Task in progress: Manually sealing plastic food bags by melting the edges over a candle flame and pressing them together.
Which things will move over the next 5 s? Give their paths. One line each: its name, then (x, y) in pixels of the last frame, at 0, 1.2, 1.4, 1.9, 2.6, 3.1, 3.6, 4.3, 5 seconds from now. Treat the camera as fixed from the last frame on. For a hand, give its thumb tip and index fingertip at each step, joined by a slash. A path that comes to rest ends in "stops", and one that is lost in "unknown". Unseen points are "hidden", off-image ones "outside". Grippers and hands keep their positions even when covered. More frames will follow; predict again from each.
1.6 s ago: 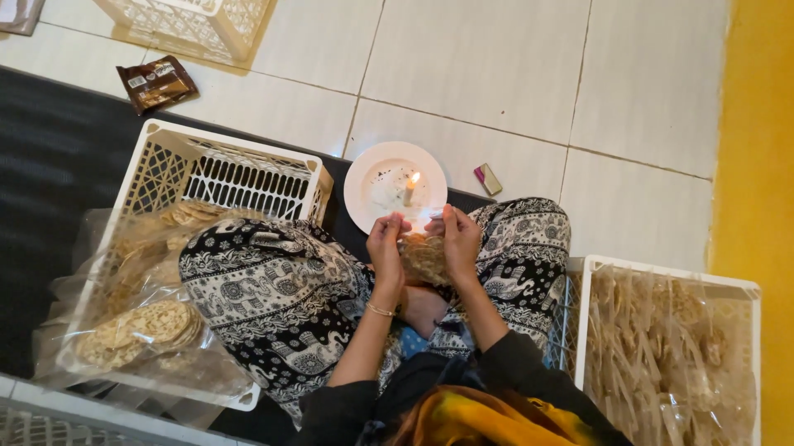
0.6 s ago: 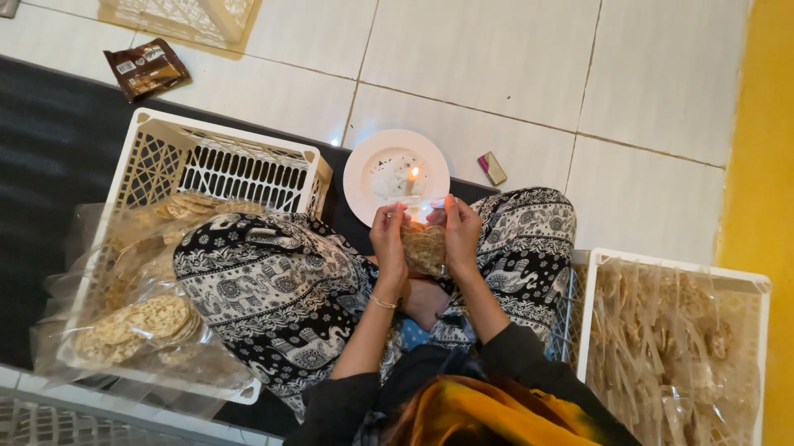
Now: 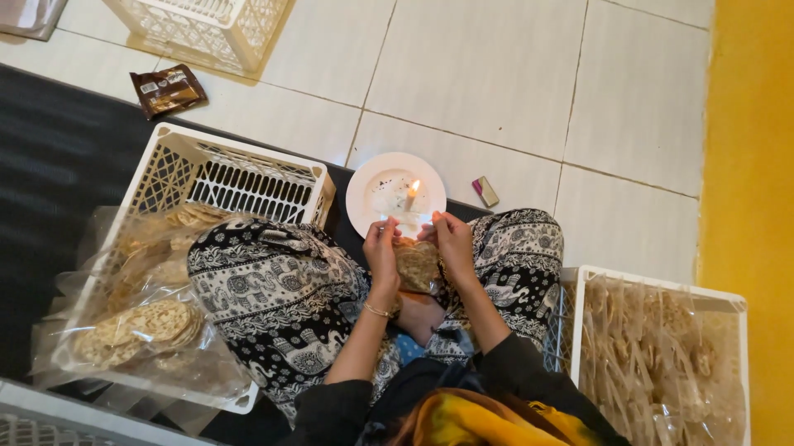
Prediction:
clear plastic bag of round crackers: (418, 260) (422, 244) (425, 239) (419, 234) (413, 228) (415, 227) (418, 227) (431, 245) (447, 264)
left hand: (390, 218)/(394, 221) (399, 207)/(403, 214) (401, 204)/(406, 210) (394, 197)/(399, 204) (386, 191)/(393, 197) (388, 190)/(396, 196) (393, 190)/(400, 196) (407, 209)/(415, 217) (435, 228)/(439, 236)
right hand: (434, 209)/(426, 225) (445, 198)/(435, 214) (447, 194)/(436, 212) (443, 189)/(429, 204) (435, 183)/(421, 198) (439, 182)/(424, 197) (444, 182)/(429, 197) (452, 211)/(445, 217) (456, 237)/(455, 233)

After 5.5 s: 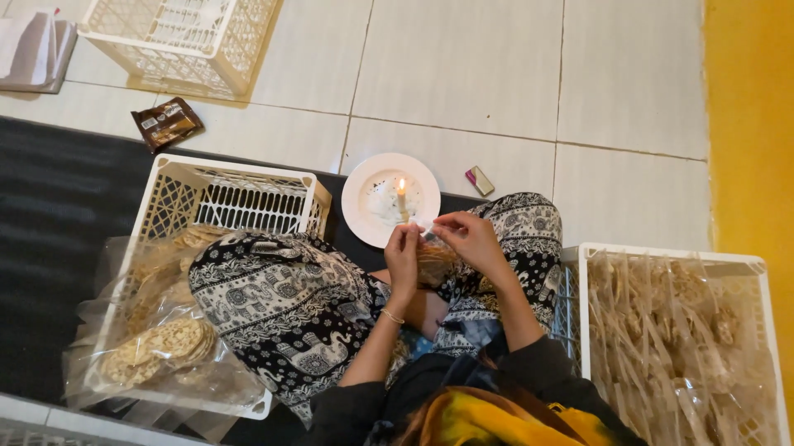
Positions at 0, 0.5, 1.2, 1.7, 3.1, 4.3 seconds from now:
clear plastic bag of round crackers: (433, 256) (416, 247) (402, 236) (399, 233) (403, 230) (429, 248)
left hand: (414, 226)/(422, 232) (389, 216)/(398, 223) (376, 202)/(384, 208) (371, 197)/(379, 203) (378, 195)/(386, 201) (414, 218)/(420, 224)
right hand: (436, 230)/(434, 227) (430, 218)/(420, 222) (427, 199)/(405, 213) (419, 190)/(401, 210) (427, 189)/(409, 208) (423, 219)/(422, 215)

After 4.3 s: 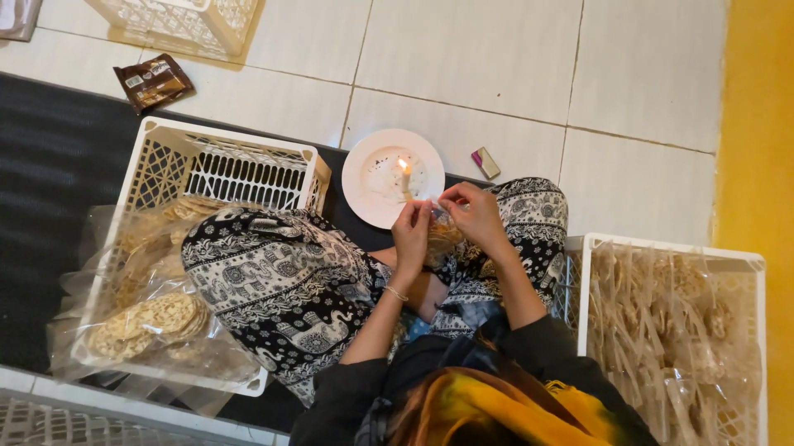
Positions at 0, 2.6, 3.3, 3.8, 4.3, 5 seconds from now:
clear plastic bag of round crackers: (442, 234) (430, 237) (418, 228) (415, 226) stops
right hand: (438, 202)/(437, 198) (456, 192)/(436, 198) (440, 178)/(425, 190) (439, 176)/(424, 190) stops

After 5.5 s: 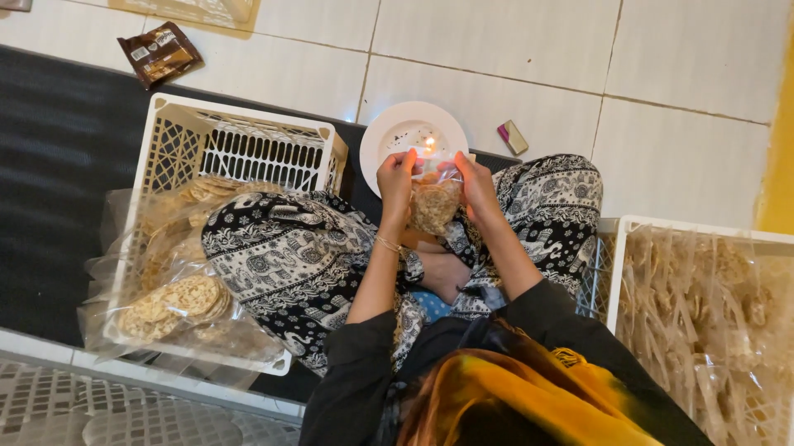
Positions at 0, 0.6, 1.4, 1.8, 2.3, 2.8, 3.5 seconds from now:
clear plastic bag of round crackers: (435, 199) (437, 204) (435, 201) (434, 201) (442, 205) (459, 220) (471, 230)
left hand: (412, 151)/(415, 157) (417, 153)/(421, 159) (412, 150)/(417, 158) (410, 151)/(414, 160) (417, 157)/(421, 164) (447, 177)/(447, 185) (472, 192)/(472, 197)
right hand: (457, 153)/(442, 166) (463, 155)/(445, 167) (460, 153)/(441, 165) (456, 152)/(438, 165) (464, 157)/(445, 168) (467, 189)/(470, 177) (477, 204)/(477, 190)

